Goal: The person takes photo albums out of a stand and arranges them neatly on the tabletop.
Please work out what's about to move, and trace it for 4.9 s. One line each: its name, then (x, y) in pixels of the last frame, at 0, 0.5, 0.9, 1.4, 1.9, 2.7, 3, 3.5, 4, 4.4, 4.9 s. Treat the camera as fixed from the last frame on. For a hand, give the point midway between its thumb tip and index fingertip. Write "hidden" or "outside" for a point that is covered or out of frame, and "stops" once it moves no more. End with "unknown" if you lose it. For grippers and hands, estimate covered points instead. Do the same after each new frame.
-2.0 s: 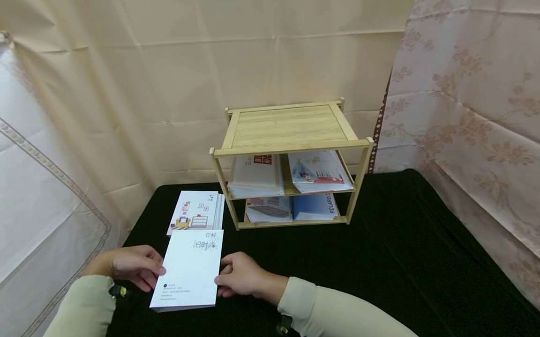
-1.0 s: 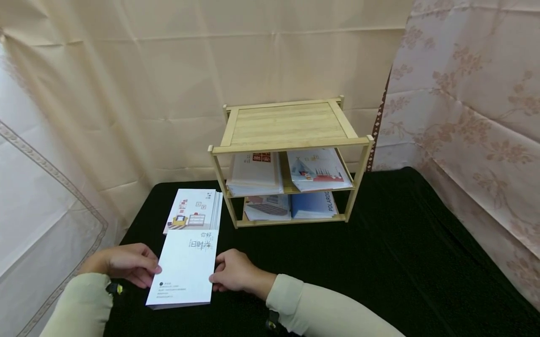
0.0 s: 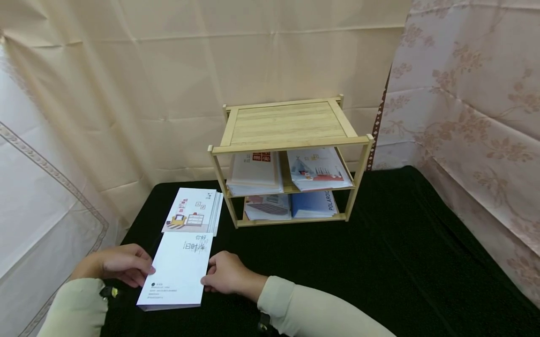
white album stack with black lettering: (177, 269) (178, 269) (179, 269) (162, 268) stops
left hand: (156, 271) (155, 270) (156, 267) (169, 243) (192, 209) (211, 189) (227, 191) (230, 190) stops
right hand: (203, 279) (204, 277) (204, 275) (214, 263) (231, 244) (261, 214) (272, 205) (280, 199) stops

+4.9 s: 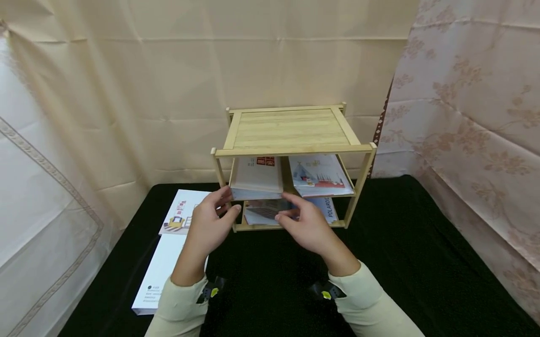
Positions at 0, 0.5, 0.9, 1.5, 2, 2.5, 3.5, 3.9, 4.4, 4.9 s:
pink-bordered album stack with red characters: (256, 173) (258, 175) (260, 177) (260, 183) (261, 184) (263, 190) (262, 207) (261, 213) (258, 221) (256, 235)
left hand: (235, 195) (235, 195) (236, 197) (235, 198) (235, 200) (236, 204) (242, 203) (242, 209) (238, 218) (236, 232)
right hand: (278, 204) (282, 203) (285, 200) (287, 200) (287, 202) (286, 206) (284, 207) (282, 213) (279, 223) (277, 235)

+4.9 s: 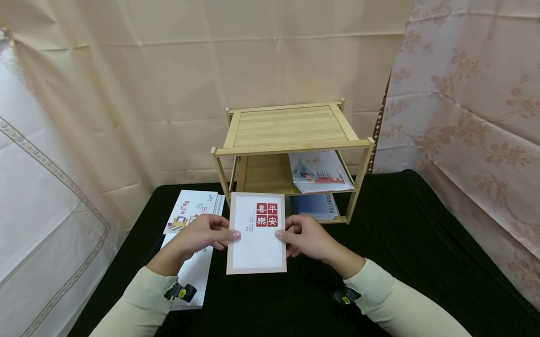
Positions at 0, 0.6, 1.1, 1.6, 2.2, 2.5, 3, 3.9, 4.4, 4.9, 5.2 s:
pink-bordered album stack with red characters: (257, 232) (252, 247) (243, 255) (239, 257) (239, 258) (239, 259) (239, 259) (226, 244) stops
left hand: (238, 230) (233, 249) (225, 256) (222, 259) (222, 261) (221, 261) (220, 260) (219, 249) (228, 232) (238, 223) (246, 216)
right hand: (278, 232) (273, 249) (265, 257) (261, 259) (261, 262) (262, 260) (261, 259) (267, 253) (273, 247) (280, 239) (288, 234)

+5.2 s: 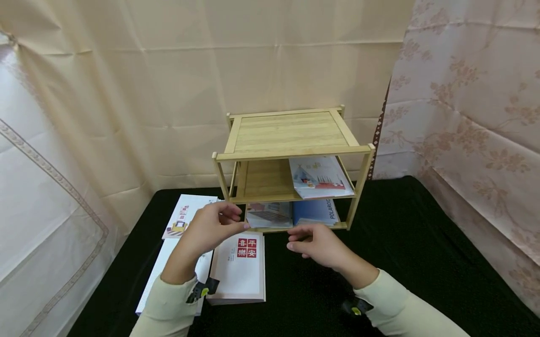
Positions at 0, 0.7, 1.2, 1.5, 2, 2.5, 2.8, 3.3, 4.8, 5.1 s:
album stack with blue tent illustration: (319, 176) (319, 176) (319, 176) (319, 176) (319, 176) (318, 176) (317, 176) (317, 178) (317, 185) (316, 187)
left hand: (246, 220) (269, 204) (285, 198) (289, 198) (292, 199) (294, 201) (295, 201) (294, 201) (298, 203) (297, 205)
right hand: (288, 239) (311, 223) (325, 206) (334, 199) (338, 196) (338, 196) (336, 198) (338, 199) (348, 198) (348, 198)

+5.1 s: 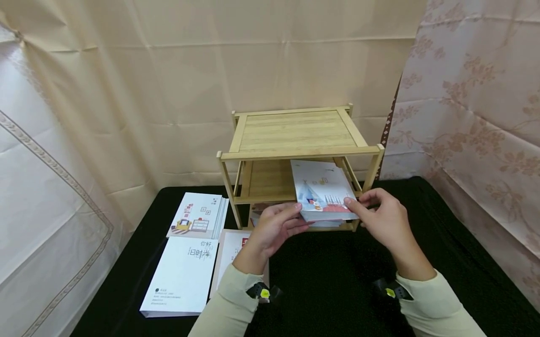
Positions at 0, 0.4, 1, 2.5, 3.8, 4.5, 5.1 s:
album stack with blue tent illustration: (322, 187) (327, 193) (330, 204) (320, 224) (307, 261) (304, 266) (301, 265)
left hand: (302, 206) (304, 211) (305, 214) (296, 221) (284, 259) (282, 264) (281, 268)
right hand: (355, 200) (352, 201) (347, 203) (337, 223) (324, 263) (320, 268) (317, 269)

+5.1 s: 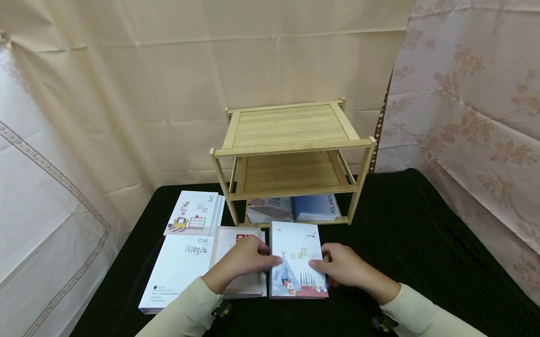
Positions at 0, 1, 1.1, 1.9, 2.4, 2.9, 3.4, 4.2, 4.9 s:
album stack with blue tent illustration: (297, 259) (295, 260) (295, 260) (291, 261) (285, 261) stops
left hand: (277, 263) (276, 260) (275, 259) (270, 258) (265, 260) (264, 258) (261, 248) (259, 221) (263, 215)
right hand: (313, 263) (309, 262) (309, 262) (311, 259) (310, 260) (310, 260) (307, 254) (293, 233) (287, 224)

